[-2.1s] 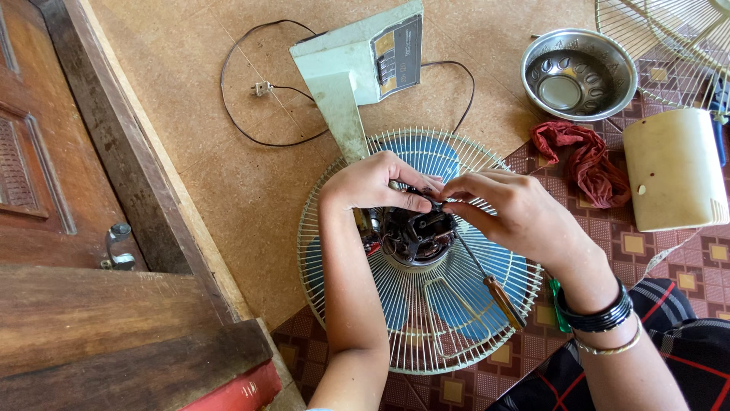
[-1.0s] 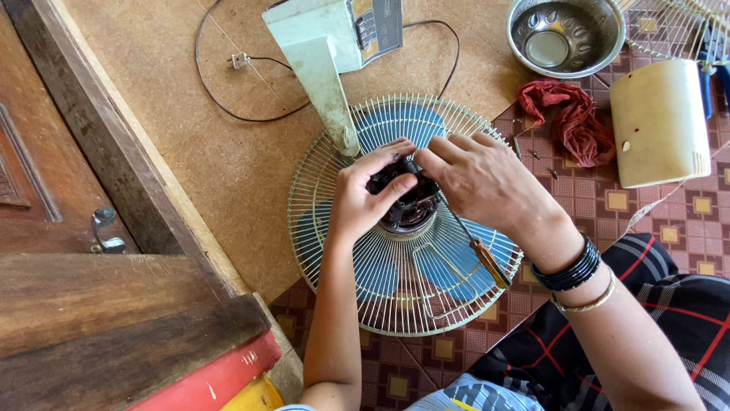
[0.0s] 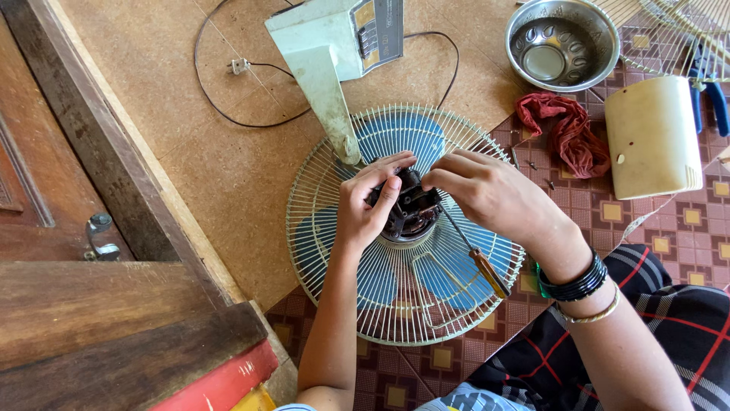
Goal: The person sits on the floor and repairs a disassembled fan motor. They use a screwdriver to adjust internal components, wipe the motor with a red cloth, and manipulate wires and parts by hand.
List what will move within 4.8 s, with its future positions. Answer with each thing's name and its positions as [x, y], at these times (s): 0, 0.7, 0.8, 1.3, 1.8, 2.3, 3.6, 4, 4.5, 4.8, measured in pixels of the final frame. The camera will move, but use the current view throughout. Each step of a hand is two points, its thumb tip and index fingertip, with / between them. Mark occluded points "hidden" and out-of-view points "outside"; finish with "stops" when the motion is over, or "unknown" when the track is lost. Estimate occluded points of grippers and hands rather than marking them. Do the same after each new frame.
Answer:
small dark screw: hidden hidden hidden hidden [423, 167] [437, 169] [408, 179] hidden hidden hidden
left hand: [399, 176]/[409, 164] [366, 182]/[410, 162] [367, 183]/[410, 162] [394, 178]/[409, 169] [387, 185]/[396, 171] [390, 197]/[396, 184] [387, 181]/[393, 157] [389, 174]/[394, 159] stops
right hand: [445, 190]/[431, 181] [434, 193]/[431, 174] [435, 195]/[433, 171] [437, 184]/[433, 164] [431, 180]/[429, 159] [438, 174]/[440, 158] [425, 197]/[415, 174] [417, 189]/[409, 165] [410, 187]/[410, 164] [417, 182]/[404, 159]

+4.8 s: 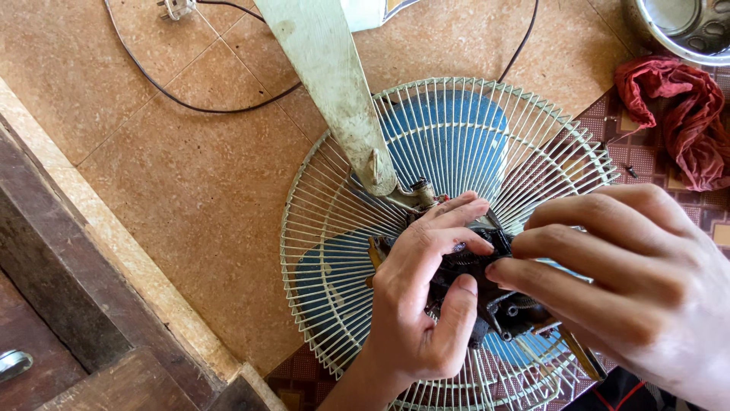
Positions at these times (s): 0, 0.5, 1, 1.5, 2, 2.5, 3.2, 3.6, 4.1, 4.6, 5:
left hand: [464, 278]/[476, 252] [463, 280]/[475, 257] [469, 280]/[465, 262] [476, 279]/[469, 247] [456, 278]/[459, 267] [462, 278]/[463, 265] [460, 276]/[461, 267] [460, 274]/[467, 249] [464, 273]/[462, 265] stops
right hand: [519, 299]/[498, 255] [503, 318]/[504, 265] [535, 320]/[494, 273] [500, 292]/[480, 267] [524, 311]/[477, 272] [509, 313]/[480, 265] [518, 315]/[494, 281] [483, 298]/[475, 258] [520, 310]/[465, 277] [513, 315]/[485, 282] [505, 314]/[488, 281]

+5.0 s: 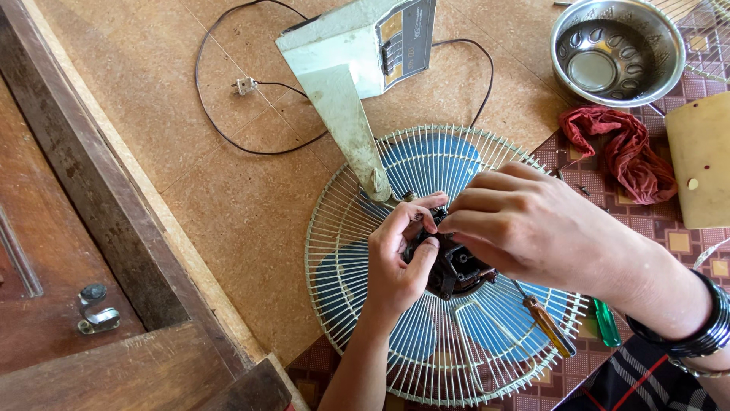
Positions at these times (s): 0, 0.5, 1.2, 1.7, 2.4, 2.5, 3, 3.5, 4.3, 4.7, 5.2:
left hand: [431, 239]/[432, 230] [435, 237]/[434, 230] [441, 236]/[441, 227] [443, 235]/[441, 229] [440, 234]/[440, 217] [439, 236]/[440, 219] [442, 242]/[441, 221] [442, 241]/[441, 220] [491, 284]/[493, 252] [484, 276]/[482, 252] [486, 277]/[488, 251]
right hand: [460, 254]/[446, 232] [465, 249]/[463, 236] [509, 223]/[513, 210] [524, 249]/[521, 238] [500, 279]/[512, 263] [500, 277]/[516, 261] [501, 276]/[510, 264] [501, 271]/[513, 263] [497, 275]/[510, 264] [500, 277]/[511, 265] [495, 277]/[504, 260]

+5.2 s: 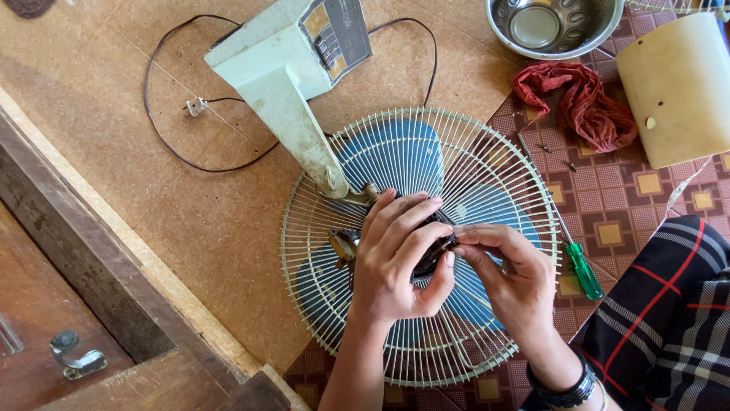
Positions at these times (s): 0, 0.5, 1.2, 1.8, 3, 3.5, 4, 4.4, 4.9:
screwdriver with green handle: [567, 234] [567, 234] [567, 234] [567, 234] [577, 211] [517, 331] [532, 346] [545, 370] [609, 269]
left hand: [446, 253]/[444, 227] [455, 258]/[443, 211] [464, 263]/[457, 230] [507, 273]/[493, 229] [490, 271]/[457, 216] [502, 327]/[489, 304] [518, 300]/[496, 272] [520, 317]/[496, 287] [535, 307]/[509, 281]
right hand: [460, 252]/[465, 233] [460, 250]/[455, 233] [472, 246]/[470, 226] [513, 259]/[511, 239] [589, 236]/[599, 229] outside/[582, 392] outside/[581, 389] outside/[590, 410] [606, 315]/[623, 290]

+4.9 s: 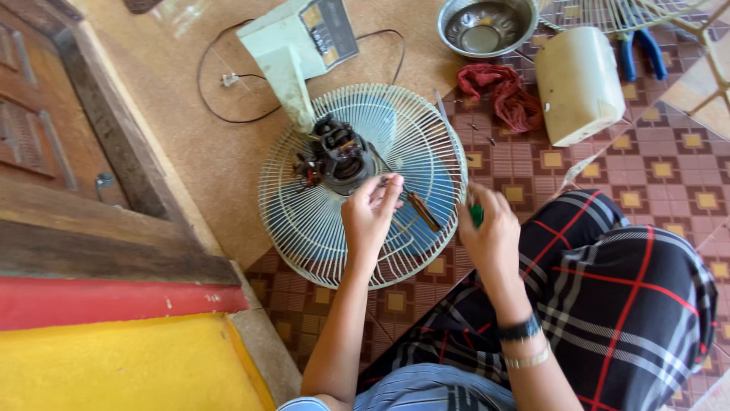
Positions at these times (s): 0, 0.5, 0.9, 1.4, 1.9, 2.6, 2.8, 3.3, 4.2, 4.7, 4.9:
screwdriver with amber handle: [407, 192] [407, 192] [385, 177] [380, 181] [400, 196] [416, 190] [452, 166] [541, 129] [468, 112] [424, 129] [412, 122]
screwdriver with green handle: [462, 171] [463, 150] [472, 167] stops
red cloth: [505, 95] [505, 95] [505, 95] [505, 95] [505, 95] [505, 95] [505, 95] [492, 88] [434, 123] [413, 156] [416, 171]
left hand: [398, 180]/[395, 177] [457, 166]/[447, 155] [390, 177]/[382, 181] [393, 171]/[403, 161] [421, 173]/[422, 166] [431, 187]/[430, 189] [439, 154]/[434, 141] [519, 118]/[523, 100] [418, 117]/[407, 82] [412, 141]/[410, 142] [403, 139]/[412, 156]
right hand: [463, 206]/[472, 187] [467, 168]/[471, 148] [398, 208]/[403, 188] [406, 213]/[401, 196] [423, 210]/[430, 205] [432, 209]/[432, 205] [457, 185]/[454, 187] [529, 154]/[523, 162] [451, 126]/[463, 125] [424, 136]/[426, 151] [421, 133]/[414, 144]

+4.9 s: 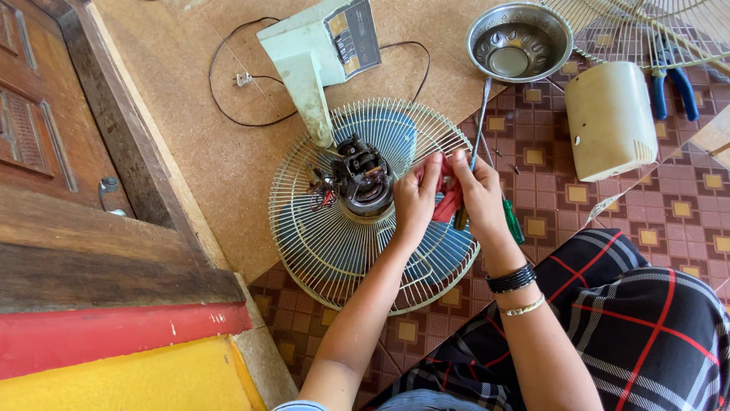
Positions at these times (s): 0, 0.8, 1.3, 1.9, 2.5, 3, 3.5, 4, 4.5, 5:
screwdriver with amber handle: [473, 158] [466, 145] [464, 187] [428, 233] [421, 240] [424, 249] [420, 249] [418, 258] [422, 261] [431, 260]
red cloth: [447, 194] [440, 180] [445, 188] [444, 207] stops
left hand: [437, 160]/[443, 177] [434, 165]/[435, 154] [447, 177]/[432, 146] [370, 197]/[365, 185] [382, 192]/[364, 179] [390, 192]/[378, 162] [399, 195]/[375, 197] [405, 204]/[389, 199] [401, 196]/[386, 198] [406, 204]/[388, 195]
right hand: [458, 156]/[449, 167] [452, 149]/[452, 158] [449, 205]/[466, 174] [434, 265]/[433, 227] [429, 275]/[430, 238] [426, 276]/[426, 243] [422, 277]/[420, 243] [424, 265]/[405, 245] [419, 289]/[446, 262] [437, 267]/[436, 272]

